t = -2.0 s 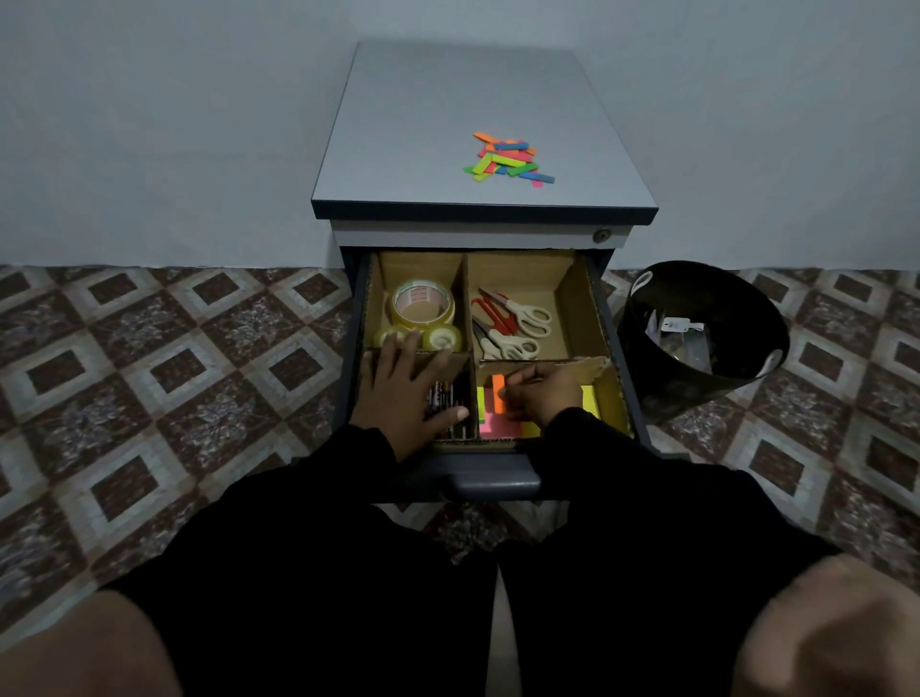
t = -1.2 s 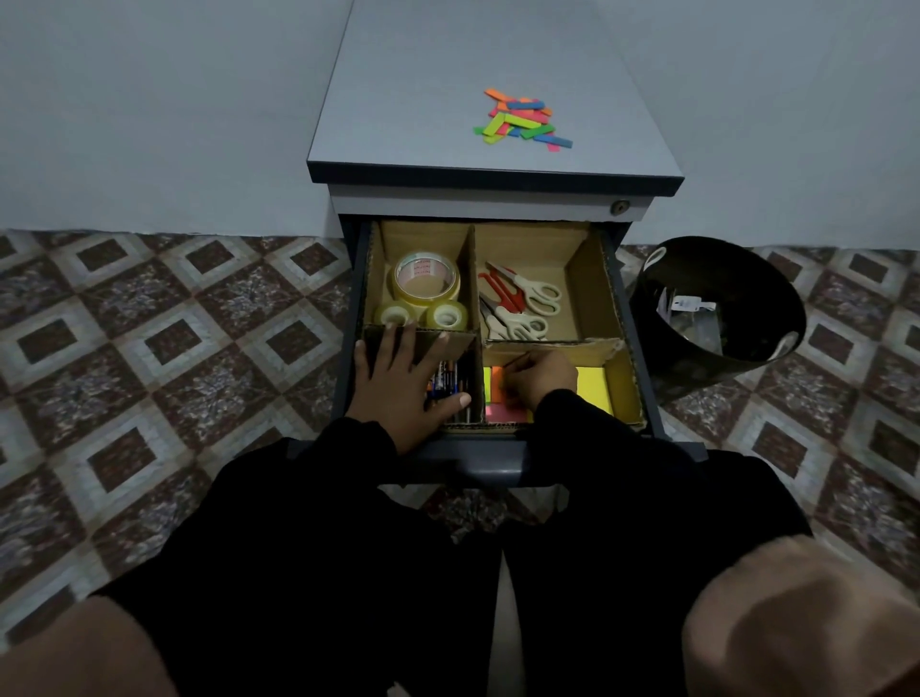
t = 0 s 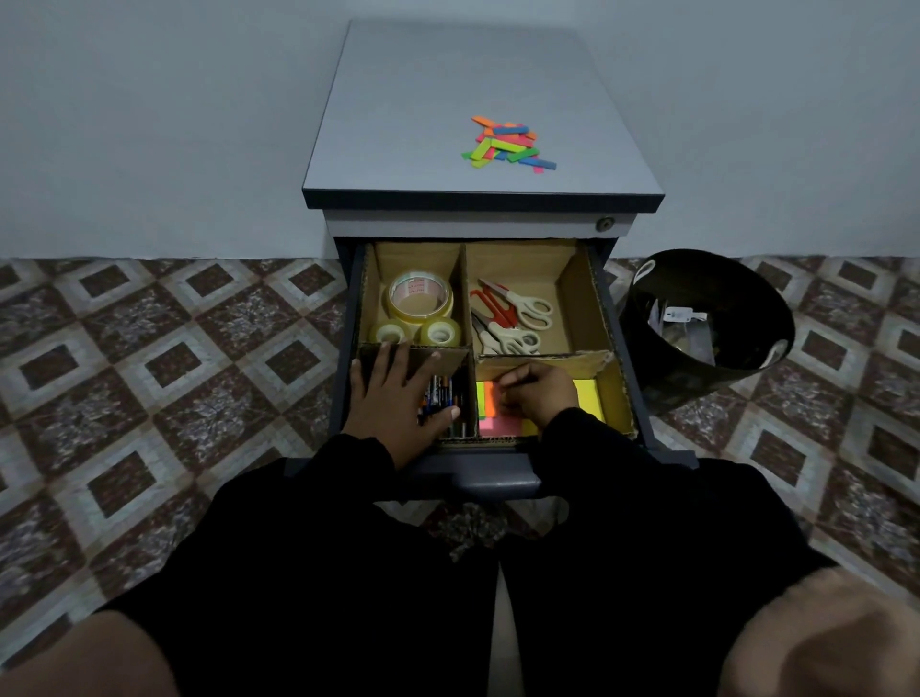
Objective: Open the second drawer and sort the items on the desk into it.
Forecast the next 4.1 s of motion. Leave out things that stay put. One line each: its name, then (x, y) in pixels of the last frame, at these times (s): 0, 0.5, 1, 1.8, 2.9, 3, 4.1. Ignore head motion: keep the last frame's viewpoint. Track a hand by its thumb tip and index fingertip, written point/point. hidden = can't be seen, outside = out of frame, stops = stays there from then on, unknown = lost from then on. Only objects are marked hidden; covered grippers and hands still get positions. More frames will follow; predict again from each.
yellow sticky flag stack: (506, 145) (506, 145) (506, 145) (499, 148) (520, 118) (527, 111) (573, 152)
yellow sticky flag strip: (482, 149) (482, 149) (482, 149) (467, 143) (486, 113) (490, 111) (532, 161)
left hand: (455, 400)/(435, 345) (470, 296)/(450, 279) (485, 159)/(470, 147) (464, 143)/(453, 144) (477, 121)/(476, 120) (483, 120)/(480, 118) (521, 155)/(525, 142)
right hand: (505, 401)/(502, 389) (553, 314)/(549, 301) (551, 172)/(552, 155) (511, 145)/(508, 142) (527, 125)/(523, 117) (533, 117)/(529, 111) (590, 140)/(578, 143)

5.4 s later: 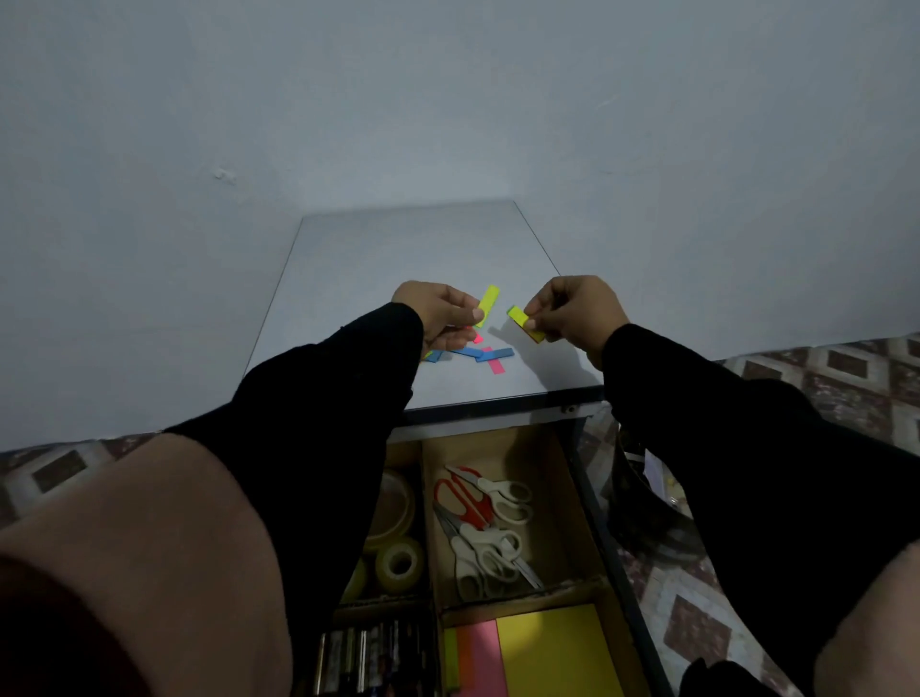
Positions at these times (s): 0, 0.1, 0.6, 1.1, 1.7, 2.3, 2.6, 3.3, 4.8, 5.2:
yellow sticky flag stack: (525, 322) (523, 328) (492, 438) (489, 676) (484, 650) (482, 643) (478, 652) stops
yellow sticky flag strip: (486, 303) (480, 316) (429, 437) (392, 622) (394, 663) (399, 666) (412, 666) (441, 637) (492, 642) (490, 649)
left hand: (479, 316)/(477, 312) (472, 326)/(470, 324) (415, 445)/(418, 434) (377, 633)/(376, 636) (384, 667)/(383, 672) (389, 672)/(389, 674) (402, 670)/(403, 672) (433, 646)/(434, 637) (427, 677)/(400, 590) (427, 677)/(400, 590)
right hand: (533, 330)/(532, 320) (530, 332)/(530, 325) (506, 440)/(507, 435) (504, 671)/(498, 676) (491, 642)/(488, 633) (490, 636)/(482, 638) (510, 643)/(485, 648) (453, 626)/(458, 626) (503, 633)/(492, 636) (504, 639)/(497, 642)

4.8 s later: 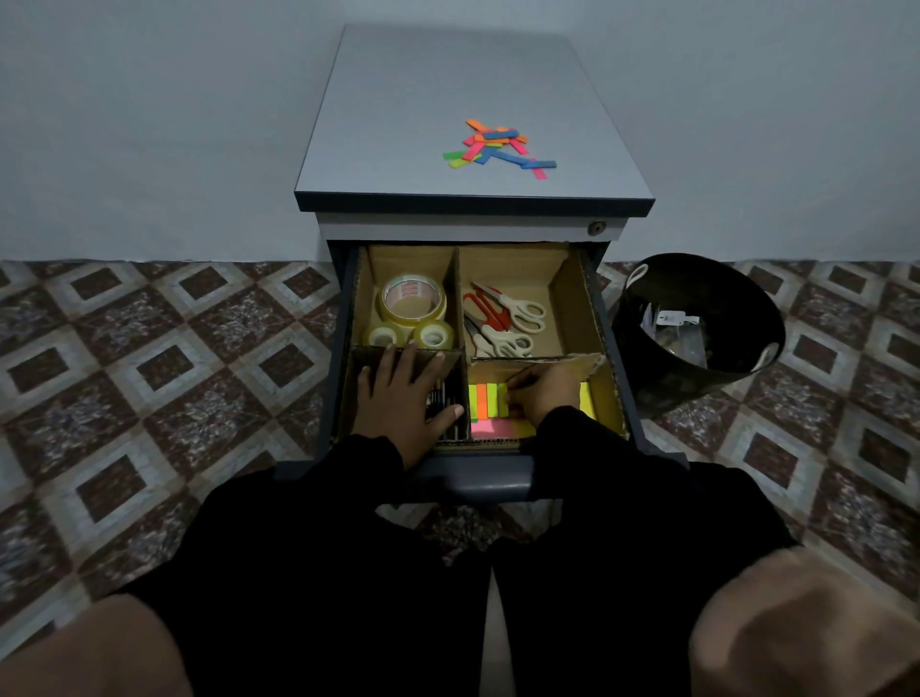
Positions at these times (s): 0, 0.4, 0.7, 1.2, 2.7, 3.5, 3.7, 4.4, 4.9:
bunch of blue sticky flags: (538, 164) (538, 164) (538, 164) (538, 164) (534, 154) (545, 158) (530, 167) (526, 153) (537, 144)
bunch of pink and green sticky flags: (473, 151) (473, 151) (473, 151) (473, 151) (470, 143) (452, 160) (453, 161) (460, 152) (461, 163)
left hand: (457, 398)/(438, 345) (457, 399)/(438, 345) (457, 399)/(438, 345) (468, 261)/(445, 230) (474, 142)/(473, 134) (457, 149)/(446, 144) (448, 154)/(438, 146) (459, 150)/(453, 149) (456, 163)/(442, 146)
right hand: (511, 399)/(505, 392) (513, 399)/(510, 392) (522, 395)/(521, 388) (574, 280)/(573, 265) (545, 149)/(531, 140) (547, 164)/(556, 160) (531, 179)/(546, 169) (533, 157)/(537, 147) (545, 156)/(547, 144)

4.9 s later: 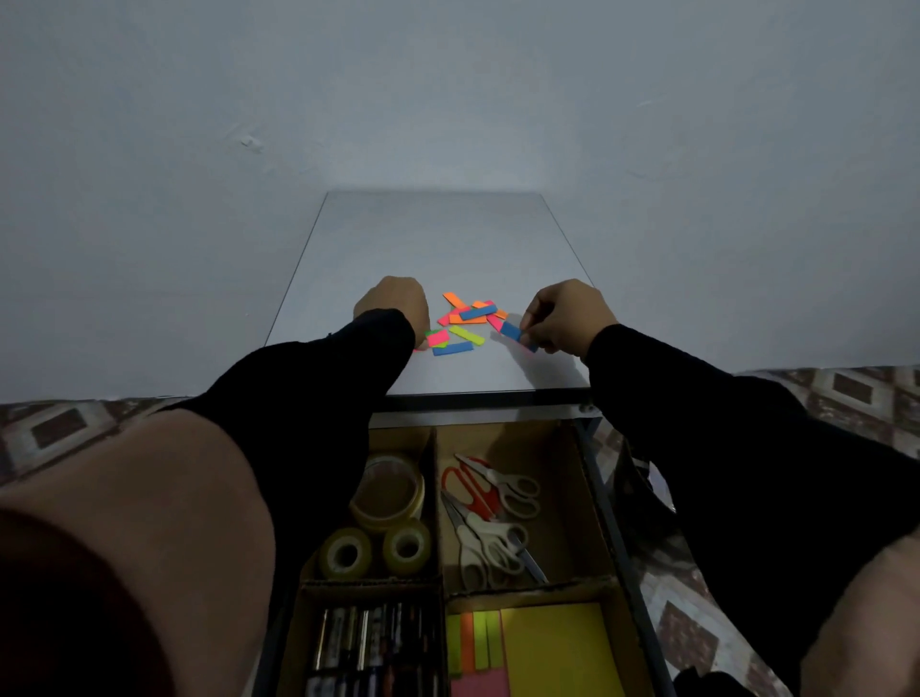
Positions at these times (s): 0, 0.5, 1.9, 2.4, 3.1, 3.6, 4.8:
bunch of blue sticky flags: (515, 333) (504, 336) (478, 354) (483, 345) (469, 346) (479, 364) (509, 627)
bunch of pink and green sticky flags: (436, 339) (427, 339) (421, 356) (419, 353) (421, 353) (425, 364) (427, 630)
left hand: (429, 344)/(415, 323) (420, 329)/(419, 320) (415, 339)/(419, 330) (403, 339)/(407, 335) (410, 330)/(413, 325) (412, 353)/(413, 347) (410, 633)/(417, 614)
right hand: (524, 341)/(525, 334) (519, 342)/(513, 336) (499, 344)/(487, 338) (502, 347)/(495, 327) (488, 327)/(485, 324) (491, 361)/(490, 359) (517, 643)/(519, 637)

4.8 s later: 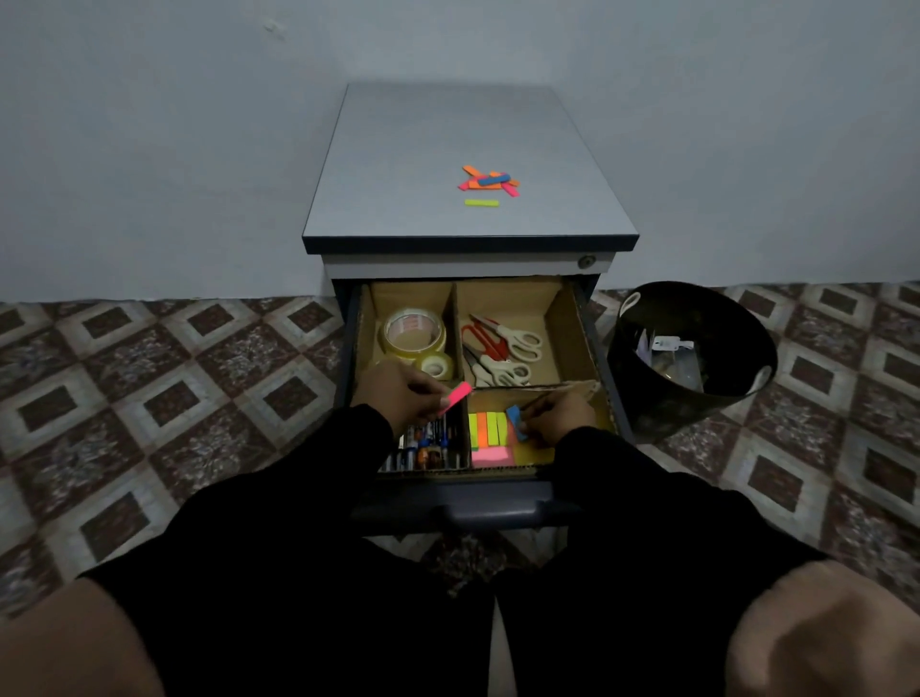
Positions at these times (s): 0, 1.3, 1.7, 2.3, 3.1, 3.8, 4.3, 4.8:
bunch of pink and green sticky flags: (456, 395) (496, 390) (505, 387) (526, 401) (531, 426) stops
left hand: (443, 401)/(447, 393) (494, 399)/(488, 395) (505, 397)/(501, 393) (497, 378)/(482, 372) (490, 422)/(477, 372) (489, 414)/(473, 366) (464, 249)/(455, 231) (454, 169)/(455, 173)
right hand: (520, 433)/(522, 425) (504, 396)/(510, 394) (507, 391)/(513, 383) (526, 406)/(540, 401) (533, 420)/(535, 423) (541, 415)/(542, 411) (556, 257)/(552, 246) (512, 177)/(504, 170)

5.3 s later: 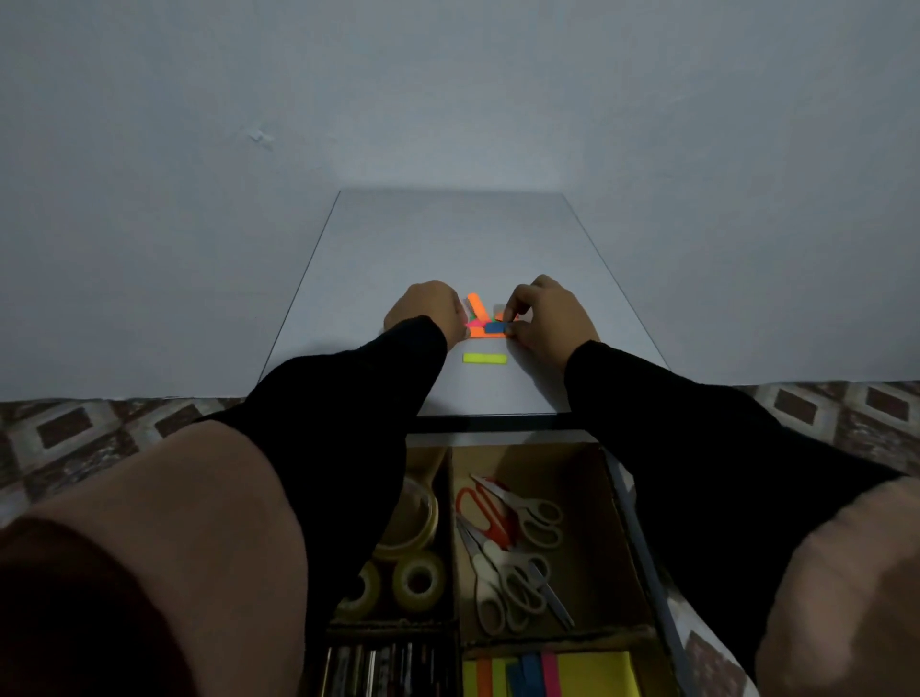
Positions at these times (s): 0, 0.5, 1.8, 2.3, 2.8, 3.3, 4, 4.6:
bunch of blue and orange sticky flags: (497, 328) (494, 305) (528, 300) (516, 323) (531, 311) (516, 337) (520, 342) (576, 430)
bunch of pink and orange sticky flags: (476, 328) (477, 330) (503, 325) (507, 342) (493, 333) (486, 363) (482, 370) (491, 441)
left hand: (462, 325)/(458, 318) (460, 332)/(459, 323) (490, 331)/(492, 327) (489, 333)/(493, 330) (469, 340)/(479, 329) (472, 360)/(480, 342) (471, 355)/(473, 348) (469, 444)/(474, 429)
right hand: (513, 326)/(508, 320) (501, 313)/(501, 294) (538, 308)/(533, 300) (529, 329)/(523, 317) (542, 331)/(548, 321) (518, 332)/(531, 323) (538, 336)/(537, 327) (590, 439)/(601, 440)

